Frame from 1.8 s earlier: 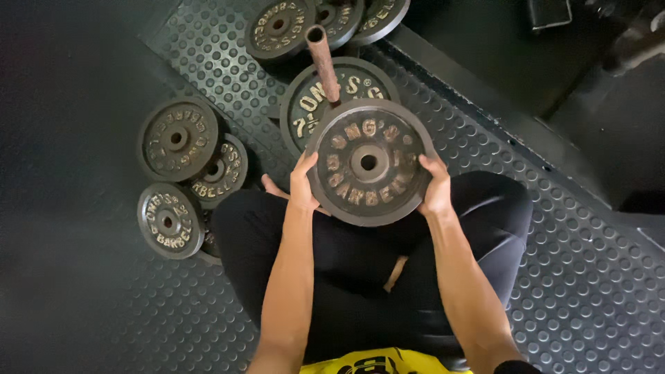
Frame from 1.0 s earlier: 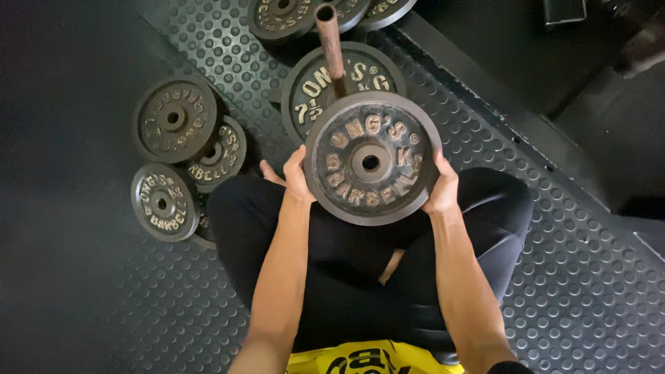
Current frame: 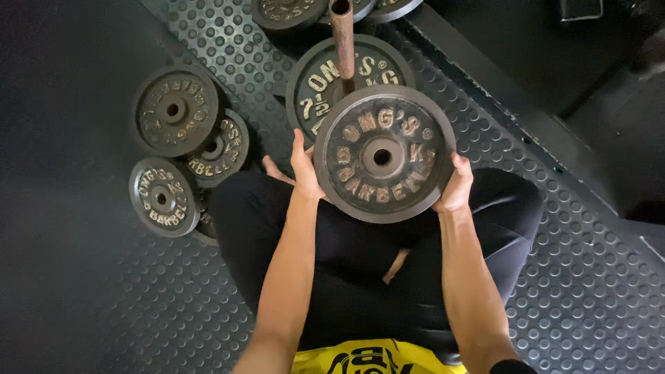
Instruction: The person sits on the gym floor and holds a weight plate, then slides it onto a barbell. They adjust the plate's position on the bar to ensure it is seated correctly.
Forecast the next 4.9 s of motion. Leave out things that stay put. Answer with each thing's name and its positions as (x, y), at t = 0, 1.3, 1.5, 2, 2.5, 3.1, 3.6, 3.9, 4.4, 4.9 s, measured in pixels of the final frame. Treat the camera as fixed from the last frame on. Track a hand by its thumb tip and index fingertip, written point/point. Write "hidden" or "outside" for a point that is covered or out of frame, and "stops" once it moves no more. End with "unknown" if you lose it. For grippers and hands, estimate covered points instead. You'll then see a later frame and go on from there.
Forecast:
left hand: (298, 133)/(332, 147) (302, 131)/(339, 144) (299, 135)/(335, 142) (294, 133)/(336, 133) (298, 134)/(340, 144) (303, 132)/(335, 138) (291, 138)/(329, 139) (299, 134)/(337, 138) stops

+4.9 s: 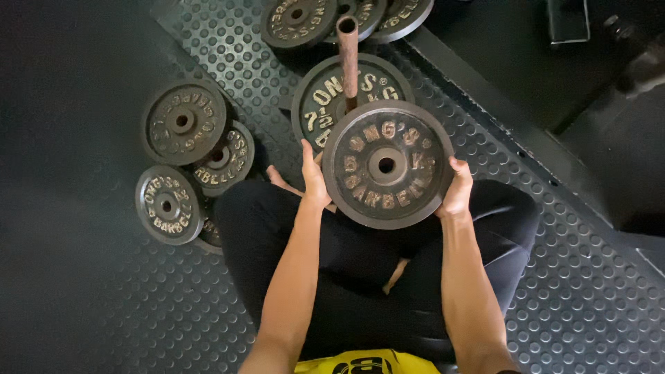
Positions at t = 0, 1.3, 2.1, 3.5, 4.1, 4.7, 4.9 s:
left hand: (305, 143)/(343, 148) (299, 149)/(335, 149) (303, 144)/(340, 144) (316, 147)/(339, 149) (323, 146)/(335, 146) (333, 149)/(332, 141) (334, 151)/(340, 141)
right hand: (452, 150)/(429, 147) (456, 153)/(435, 153) (458, 150)/(432, 147) (459, 151)/(434, 148) (459, 156)/(435, 149) (452, 161)/(438, 143) (450, 165)/(439, 144)

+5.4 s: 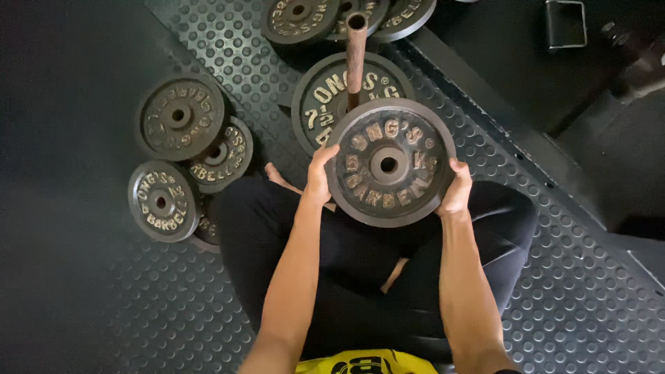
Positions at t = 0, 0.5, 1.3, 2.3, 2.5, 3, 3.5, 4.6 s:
left hand: (336, 148)/(328, 144) (337, 148)/(343, 149) (332, 152)/(345, 146) (327, 144)/(344, 146) (328, 145)/(342, 147) (328, 143)/(344, 148) (330, 144)/(345, 149) (325, 146)/(339, 142)

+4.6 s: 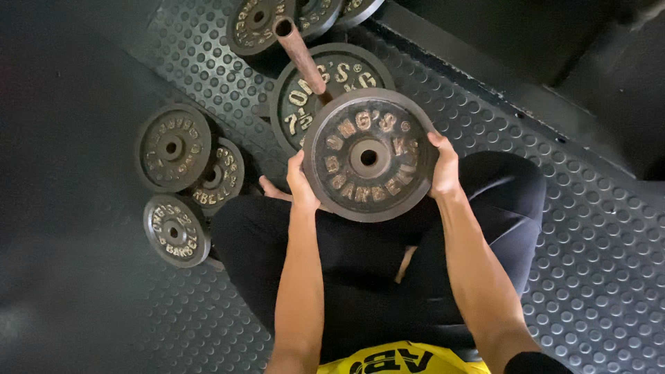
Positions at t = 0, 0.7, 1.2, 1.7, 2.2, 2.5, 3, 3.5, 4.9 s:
left hand: (302, 151)/(317, 144) (324, 161)/(316, 153) (332, 171)/(323, 151) (330, 165)/(316, 150) (327, 162)/(327, 144) (323, 160)/(325, 138) (321, 159)/(318, 142) (314, 158)/(322, 147) (313, 154)/(321, 143)
right hand: (426, 130)/(409, 123) (417, 134)/(413, 117) (422, 136)/(418, 121) (415, 132)/(418, 119) (418, 136)/(417, 120) (419, 139)/(416, 123) (415, 139)/(415, 123) (419, 143)/(412, 123) (418, 137)/(419, 129)

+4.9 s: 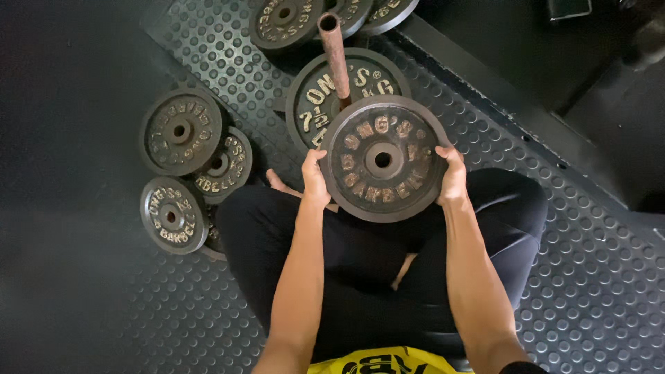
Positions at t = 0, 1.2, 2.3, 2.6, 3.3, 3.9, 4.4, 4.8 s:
left hand: (327, 152)/(335, 142) (331, 155)/(331, 139) (320, 151)/(334, 139) (321, 151)/(330, 135) (322, 148)/(325, 134) (322, 139)/(328, 130) (349, 149)/(337, 135) (349, 145)/(334, 137)
right hand: (433, 146)/(433, 139) (446, 133)/(428, 135) (451, 137)/(424, 140) (446, 138)/(430, 140) (443, 129)/(437, 135) (429, 140)/(426, 139) (418, 148)/(427, 138) (415, 146)/(420, 139)

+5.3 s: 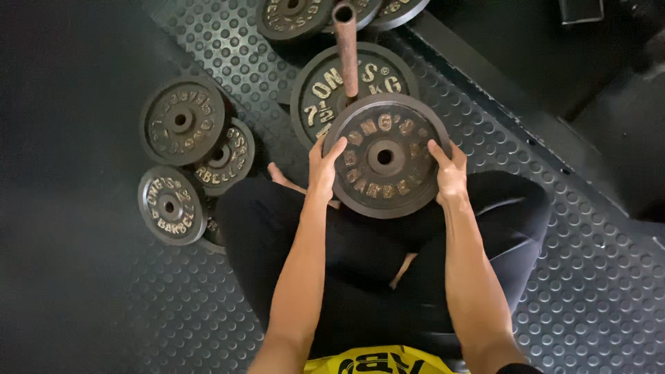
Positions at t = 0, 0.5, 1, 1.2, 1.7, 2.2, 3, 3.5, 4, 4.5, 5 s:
left hand: (350, 138)/(332, 135) (351, 144)/(335, 137) (356, 147)/(341, 137) (355, 146)/(341, 137) (356, 148)/(329, 139) (354, 146)/(330, 140) (352, 148)/(336, 138) (354, 150)/(341, 135) (351, 151)/(327, 138) (348, 158)/(339, 141) (346, 159)/(339, 138)
right hand: (423, 142)/(424, 140) (432, 141)/(428, 148) (426, 142)/(423, 147) (431, 139)/(425, 144) (437, 141)/(432, 145) (427, 140)/(424, 140) (429, 139)/(429, 145) (426, 139)/(424, 142) (427, 136)/(425, 140) (423, 144)/(431, 138) (420, 145)/(432, 137)

